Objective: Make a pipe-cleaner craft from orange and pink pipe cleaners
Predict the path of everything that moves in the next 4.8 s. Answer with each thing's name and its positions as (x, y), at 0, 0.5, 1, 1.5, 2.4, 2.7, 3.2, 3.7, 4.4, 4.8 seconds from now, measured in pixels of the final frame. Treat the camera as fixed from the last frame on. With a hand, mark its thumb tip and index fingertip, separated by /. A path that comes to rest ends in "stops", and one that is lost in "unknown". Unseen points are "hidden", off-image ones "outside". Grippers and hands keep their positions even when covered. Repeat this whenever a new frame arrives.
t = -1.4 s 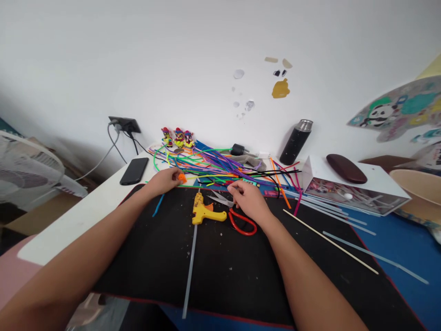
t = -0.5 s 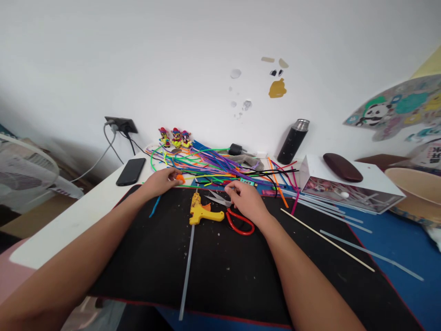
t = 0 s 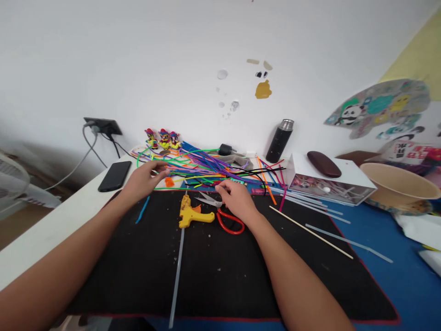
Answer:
left hand: (171, 170)/(169, 166) (198, 175)/(198, 171) (210, 166)/(211, 166) (206, 167)/(219, 156) (211, 155)/(218, 154) (219, 166)/(225, 164) (215, 165)/(225, 163) (209, 169)/(219, 159) (206, 153)/(208, 151) (207, 151)/(210, 151)
right hand: (217, 186)/(216, 192) (223, 177)/(227, 192) (220, 182)/(225, 195) (213, 191)/(218, 200) (207, 197)/(212, 206) (207, 198)/(211, 206) (206, 199)/(211, 207) (205, 199)/(209, 205) (203, 202)/(208, 206) (202, 203)/(207, 206)

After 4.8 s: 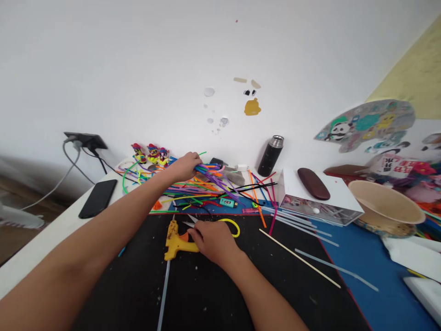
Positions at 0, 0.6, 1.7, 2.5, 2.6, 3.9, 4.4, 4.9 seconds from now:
purple pipe cleaner: hidden (224, 177) (224, 177) (210, 176) (220, 174) (219, 201) (230, 201) hidden
left hand: (197, 170)/(201, 168) (197, 168)/(204, 165) (203, 177)/(204, 178) (206, 187)/(204, 188) (208, 194)/(207, 194) (208, 212)/(208, 214) (198, 196)/(198, 199) (192, 178)/(196, 179)
right hand: (190, 231)/(196, 233) (190, 232)/(195, 234) (189, 233)/(194, 234) (200, 218)/(202, 225) (202, 213)/(205, 224) (219, 196)/(220, 205) (217, 197)/(217, 207) (208, 207)/(207, 216)

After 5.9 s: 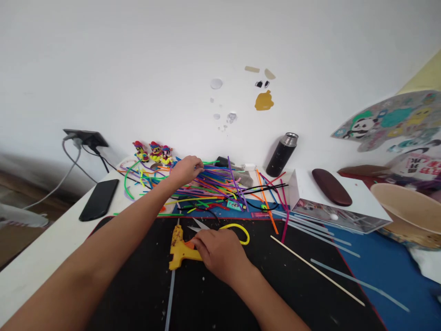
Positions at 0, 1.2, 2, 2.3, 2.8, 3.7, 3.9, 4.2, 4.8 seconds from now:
pink pipe cleaner: hidden hidden hidden hidden (223, 167) (226, 222) (237, 226) (242, 220) (241, 221)
left hand: (201, 168)/(201, 170) (198, 170)/(199, 170) (193, 173)/(201, 176) (228, 185)/(232, 181) (238, 150)/(237, 153) (241, 178)/(234, 182) (229, 173)/(231, 175) (218, 183)/(220, 186) (218, 184)/(219, 185)
right hand: (192, 241)/(196, 243) (193, 243)/(196, 244) (195, 240)/(198, 240) (194, 241)/(198, 241) (192, 243)/(197, 243) (221, 210)/(211, 218) (235, 199)/(221, 212) (244, 195)/(229, 209) (240, 196)/(226, 211)

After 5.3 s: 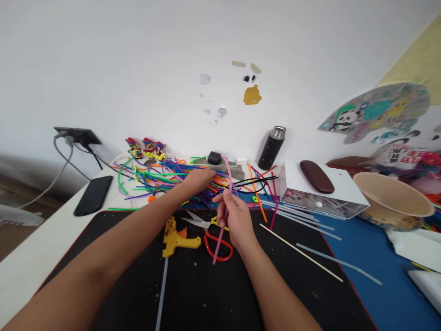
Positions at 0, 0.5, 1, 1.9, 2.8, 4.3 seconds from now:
pink pipe cleaner: (227, 209) (225, 210) (223, 209) (222, 211) (230, 198) (222, 208)
pink pipe cleaner: hidden hidden (210, 165) (185, 142) (199, 173) (221, 207)
left hand: (210, 177)/(213, 178) (209, 176)/(213, 179) (206, 168)/(207, 169) (179, 128)/(178, 128) (214, 157)/(207, 159) (181, 176)/(184, 178)
right hand: (224, 186)/(215, 201) (220, 189)/(211, 204) (218, 190)/(210, 205) (215, 192)/(208, 205) (228, 189)/(216, 200) (216, 190)/(212, 208)

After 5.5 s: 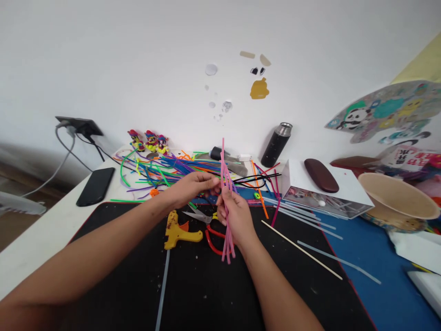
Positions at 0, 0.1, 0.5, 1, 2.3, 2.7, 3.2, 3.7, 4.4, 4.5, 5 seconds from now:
left hand: (221, 179)/(218, 190) (212, 178)/(214, 173) (192, 175)/(199, 174) (198, 158)/(199, 160) (193, 160)/(196, 160) (197, 154)/(200, 154) (199, 155)/(202, 157) (192, 179)/(196, 176) (189, 186)/(198, 167) (190, 186)/(199, 174) (192, 174)/(201, 173)
right hand: (224, 184)/(219, 203) (230, 182)/(223, 201) (230, 180)/(224, 199) (228, 181)/(222, 200) (218, 186)/(216, 204) (218, 186)/(215, 205) (217, 186)/(214, 205) (219, 188)/(215, 206) (216, 189)/(214, 207) (215, 190)/(214, 208) (213, 192)/(212, 209)

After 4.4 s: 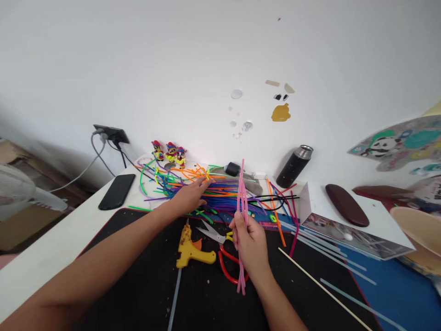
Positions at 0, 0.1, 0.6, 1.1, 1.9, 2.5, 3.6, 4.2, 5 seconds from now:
pink pipe cleaner: (243, 233) (243, 233) (240, 234) (240, 234) (245, 230) (244, 228) (240, 229) (235, 232) (237, 226)
left hand: (204, 201)/(214, 182) (204, 201)/(215, 189) (209, 189)/(216, 188) (206, 170)/(210, 169) (210, 176)/(211, 175) (220, 203)/(223, 200) (220, 192)/(224, 191) (239, 207)/(236, 210) (244, 197)/(237, 204)
right hand: (237, 211)/(231, 229) (236, 211)/(231, 229) (234, 213)/(229, 230) (233, 214)/(229, 231) (239, 212)/(234, 228) (239, 211)/(233, 228) (234, 214)/(227, 230) (229, 214)/(225, 232) (231, 211)/(227, 227)

